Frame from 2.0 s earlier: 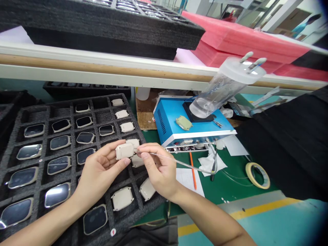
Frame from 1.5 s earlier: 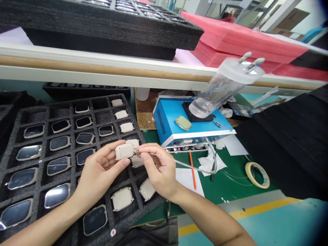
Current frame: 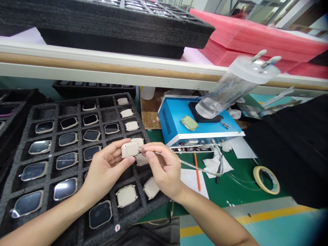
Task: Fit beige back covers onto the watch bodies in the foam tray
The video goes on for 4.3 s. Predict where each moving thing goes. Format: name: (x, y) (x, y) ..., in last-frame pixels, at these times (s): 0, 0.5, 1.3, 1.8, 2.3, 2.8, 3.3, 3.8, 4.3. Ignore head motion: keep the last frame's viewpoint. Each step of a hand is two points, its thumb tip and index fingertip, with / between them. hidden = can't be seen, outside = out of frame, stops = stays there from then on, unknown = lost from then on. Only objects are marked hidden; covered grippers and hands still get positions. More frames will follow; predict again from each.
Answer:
beige-backed watch body: (130, 150) (130, 149) (129, 151) (125, 153) (124, 151) (126, 154) stops
clear air tube with nozzle: (183, 162) (183, 162) (185, 165) (184, 171) (184, 171) (179, 170) stops
left hand: (139, 156)/(132, 141) (140, 156)/(132, 140) (136, 156)/(129, 148) (128, 156)/(129, 144) (131, 154)/(129, 144) (133, 156)/(131, 145) stops
right hand: (149, 153)/(143, 151) (148, 153)/(143, 151) (151, 155)/(145, 152) (151, 154)/(146, 152) (151, 156)/(145, 155) (147, 160)/(140, 157) (147, 161)/(140, 157) (146, 160)/(140, 157) (145, 158)/(138, 157)

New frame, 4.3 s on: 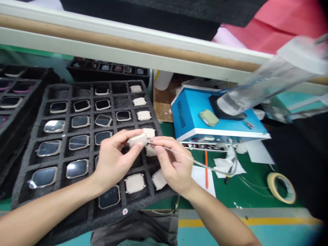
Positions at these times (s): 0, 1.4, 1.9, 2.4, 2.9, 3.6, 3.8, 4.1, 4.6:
beige-backed watch body: (138, 141) (137, 140) (137, 140) (135, 131) (137, 143) (93, 153) (86, 165) (128, 186) (124, 190)
clear air tube with nozzle: (194, 161) (189, 160) (189, 160) (192, 160) (197, 186) (213, 212) (218, 221) (227, 234) (227, 234)
left hand: (146, 142)/(144, 133) (146, 141)/(140, 132) (146, 141)/(140, 131) (144, 135)/(138, 123) (144, 148)/(138, 138) (106, 160)/(90, 149) (107, 173)/(103, 159) (133, 187)/(134, 180) (138, 192)/(135, 188)
right hand: (158, 147)/(151, 145) (158, 145)/(151, 143) (158, 145)/(151, 143) (154, 142)/(154, 134) (145, 147)/(143, 147) (135, 148)/(133, 150) (138, 148)/(135, 151) (148, 153)/(146, 157) (160, 190)/(156, 186)

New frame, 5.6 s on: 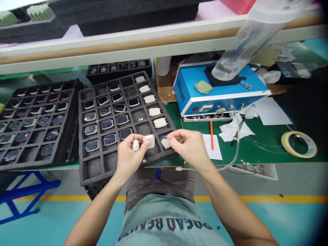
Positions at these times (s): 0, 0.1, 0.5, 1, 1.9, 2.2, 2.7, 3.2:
beige-backed watch body: (135, 146) (139, 146) (137, 142) (137, 141) (128, 142) (126, 141) (122, 126) (151, 109)
left hand: (149, 142)/(147, 142) (147, 142)/(144, 140) (133, 130)/(138, 134) (137, 134)/(139, 135) (122, 131)/(131, 137) (134, 137)/(129, 136) (124, 129)/(124, 120) (159, 109)/(154, 106)
right hand: (169, 139)/(166, 141) (171, 138)/(170, 140) (152, 145)/(151, 146) (147, 145)/(145, 148) (141, 151)/(148, 145) (165, 188)/(167, 188) (195, 177)/(196, 177) unknown

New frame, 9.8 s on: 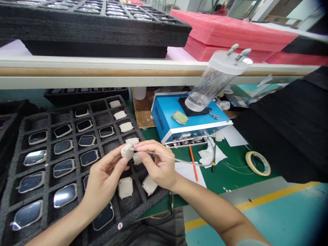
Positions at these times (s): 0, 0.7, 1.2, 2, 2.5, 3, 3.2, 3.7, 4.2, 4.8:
beige-backed watch body: (127, 151) (128, 151) (127, 151) (128, 151) (128, 151) (100, 143) (98, 143) (119, 157) (121, 162) (118, 164)
clear air tube with nozzle: (175, 159) (175, 159) (175, 159) (175, 159) (175, 159) (185, 164) (184, 164) (181, 167) (178, 166) (171, 162)
left hand: (131, 158)/(130, 145) (131, 158)/(130, 145) (131, 158)/(130, 145) (131, 158)/(130, 145) (132, 158)/(131, 146) (110, 145)/(105, 136) (111, 146)/(104, 136) (124, 160)/(121, 147) (129, 167)/(126, 152) (125, 170)/(118, 163)
right hand: (141, 153)/(135, 153) (141, 153)/(135, 153) (141, 153)/(136, 153) (141, 153)/(136, 153) (141, 153)/(135, 153) (154, 146)/(152, 145) (151, 144)/(151, 141) (135, 155)/(132, 154) (132, 162)/(129, 162) (128, 161)/(128, 163)

